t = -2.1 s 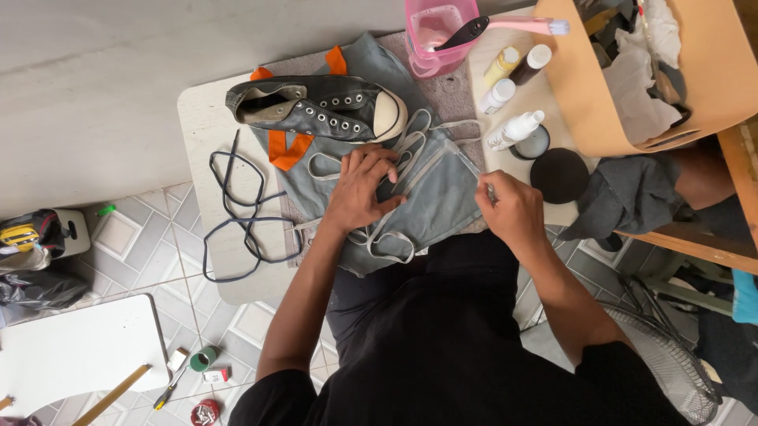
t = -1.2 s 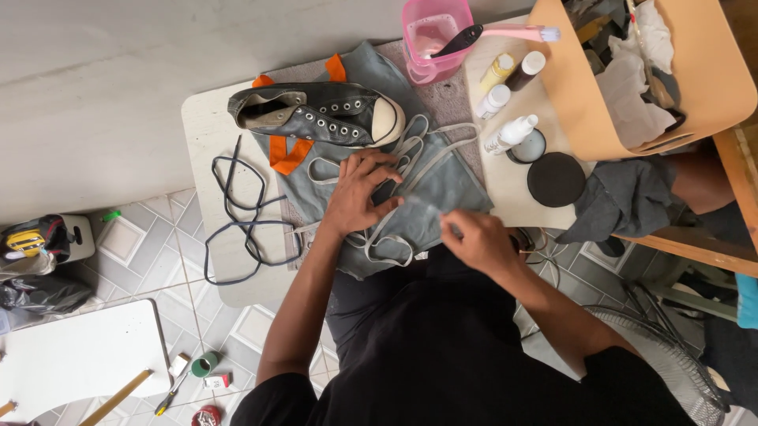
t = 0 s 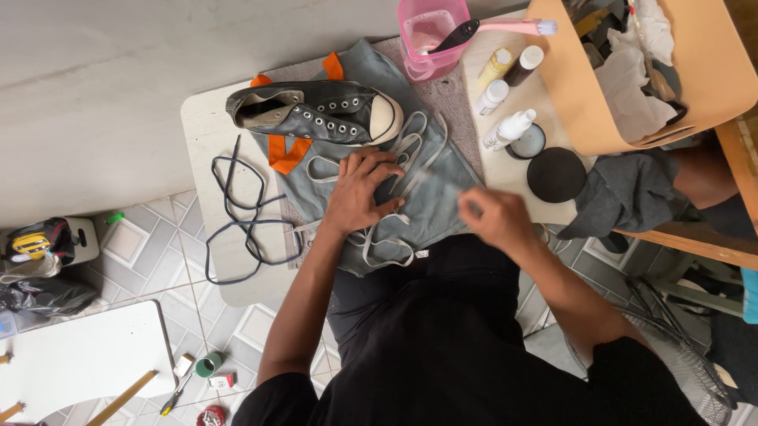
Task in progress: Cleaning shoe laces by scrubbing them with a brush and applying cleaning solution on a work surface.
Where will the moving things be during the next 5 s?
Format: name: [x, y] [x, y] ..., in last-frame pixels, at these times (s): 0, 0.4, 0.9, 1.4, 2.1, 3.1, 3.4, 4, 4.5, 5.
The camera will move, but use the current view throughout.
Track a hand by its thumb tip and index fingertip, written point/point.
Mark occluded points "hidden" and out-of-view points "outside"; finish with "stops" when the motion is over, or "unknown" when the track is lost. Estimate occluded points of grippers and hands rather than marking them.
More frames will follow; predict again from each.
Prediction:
clear toothbrush: [448, 187] [461, 164] [446, 181] [437, 204] [456, 168] [439, 190] [451, 175] [451, 189] [461, 164] [435, 204]
left hand: [405, 203]/[402, 174] [406, 203]/[402, 174] [405, 205]/[410, 182] [402, 209]/[401, 201] [398, 210]/[398, 204] [406, 209]/[398, 182] stops
right hand: [459, 201]/[465, 205] [466, 185]/[473, 192] [466, 186]/[472, 192] [452, 212]/[460, 218] [466, 179]/[471, 183] [455, 202]/[460, 208] [462, 186]/[468, 192] [468, 194]/[472, 196] [471, 181]/[477, 186] [454, 209]/[463, 220]

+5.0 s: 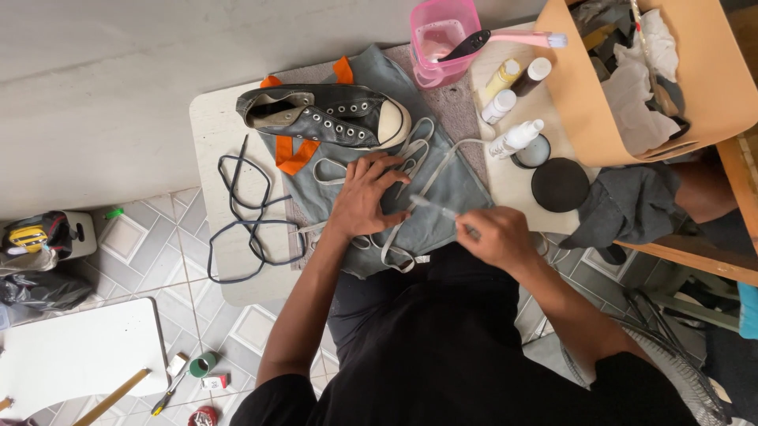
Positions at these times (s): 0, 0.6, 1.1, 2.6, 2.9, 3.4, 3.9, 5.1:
clear toothbrush: [441, 209] [440, 211] [458, 179] [468, 192] [466, 189] [457, 198] [458, 199] [450, 223]
flat off-white shoelace: [424, 189] [425, 190] [431, 186] [427, 197] [430, 194] [428, 192] [429, 192] [444, 181]
left hand: [410, 218]/[407, 183] [413, 214]/[407, 182] [432, 268]/[423, 237] [433, 276]/[422, 231] [438, 272]/[424, 227] [437, 273]/[424, 227] [440, 280]/[429, 234] [435, 262]/[417, 223]
right hand: [459, 215]/[468, 226] [457, 217]/[466, 226] [472, 197]/[478, 205] [476, 211]/[482, 216] [474, 208]/[481, 214] [468, 215]/[476, 221] [468, 214]/[474, 220] [471, 223]/[478, 229]

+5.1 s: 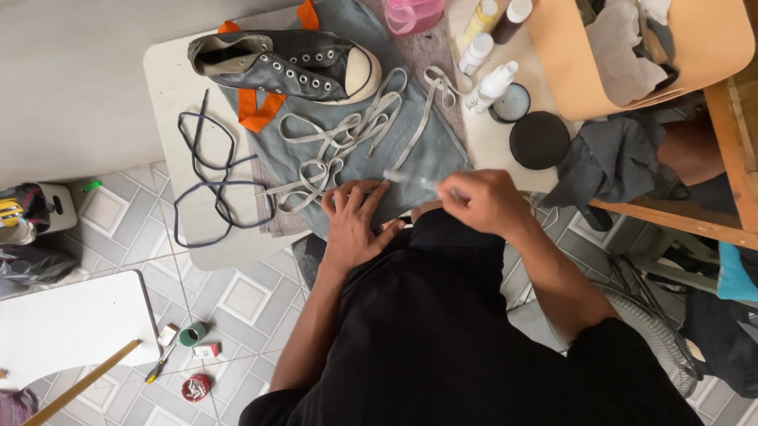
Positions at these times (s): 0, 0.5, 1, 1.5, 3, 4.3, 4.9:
clear toothbrush: [420, 182] [439, 154] [427, 165] [420, 176] [412, 184] [428, 159] [428, 152]
left hand: [406, 224]/[388, 183] [403, 223]/[385, 179] [401, 218]/[385, 176] [403, 217]/[384, 177] [402, 216]/[382, 182] [403, 217]/[370, 177] [402, 217]/[371, 176]

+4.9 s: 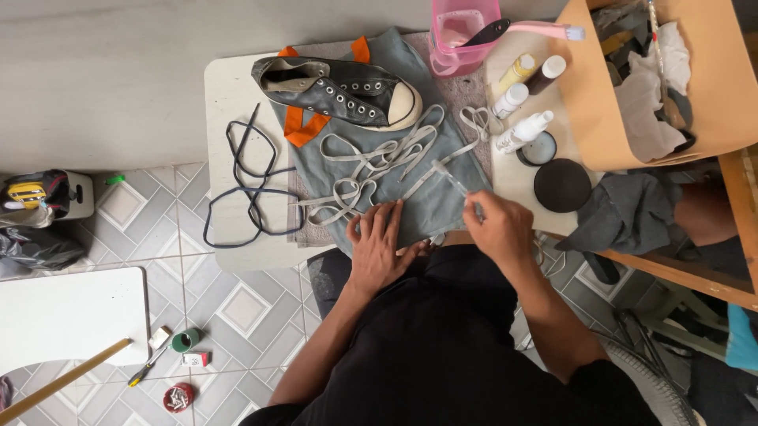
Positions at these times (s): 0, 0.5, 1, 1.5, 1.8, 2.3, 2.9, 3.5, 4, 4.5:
clear toothbrush: [457, 185] [446, 190] [476, 178] [454, 192] [440, 200] [449, 191] [441, 198] [428, 204] [448, 187] [431, 208]
left hand: [425, 243]/[401, 201] [426, 244]/[401, 201] [425, 245]/[402, 202] [427, 245]/[401, 202] [428, 245]/[400, 200] [415, 241]/[396, 205] [407, 238]/[396, 201] [412, 239]/[393, 202] stops
right hand: [463, 206]/[467, 211] [459, 209]/[465, 214] [478, 197]/[482, 200] [462, 208]/[467, 213] [452, 215]/[458, 218] [462, 200]/[467, 205] [452, 213]/[456, 217] [446, 215]/[451, 216] [453, 208]/[456, 210] [447, 218]/[452, 221]

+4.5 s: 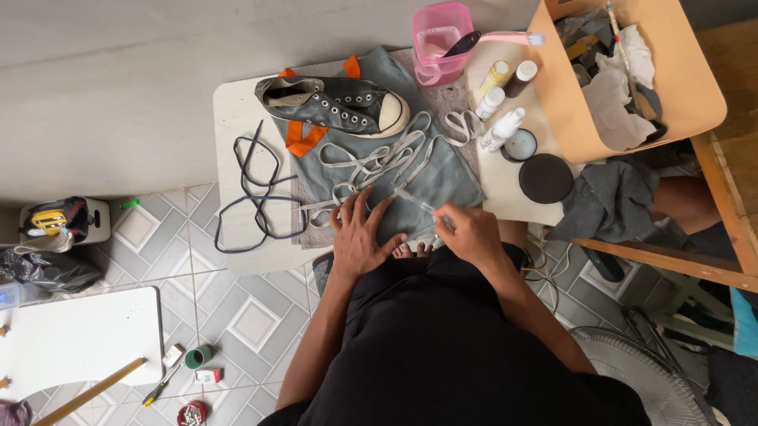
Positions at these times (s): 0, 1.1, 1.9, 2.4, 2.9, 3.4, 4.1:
clear toothbrush: [423, 206] [442, 189] [424, 201] [426, 191] [428, 196] [441, 181] [421, 203]
right hand: [439, 215]/[443, 217] [451, 202]/[456, 207] [441, 202]/[448, 206] [439, 204]/[444, 208] [437, 206]/[441, 213] [445, 199]/[452, 205] [439, 208]/[441, 211]

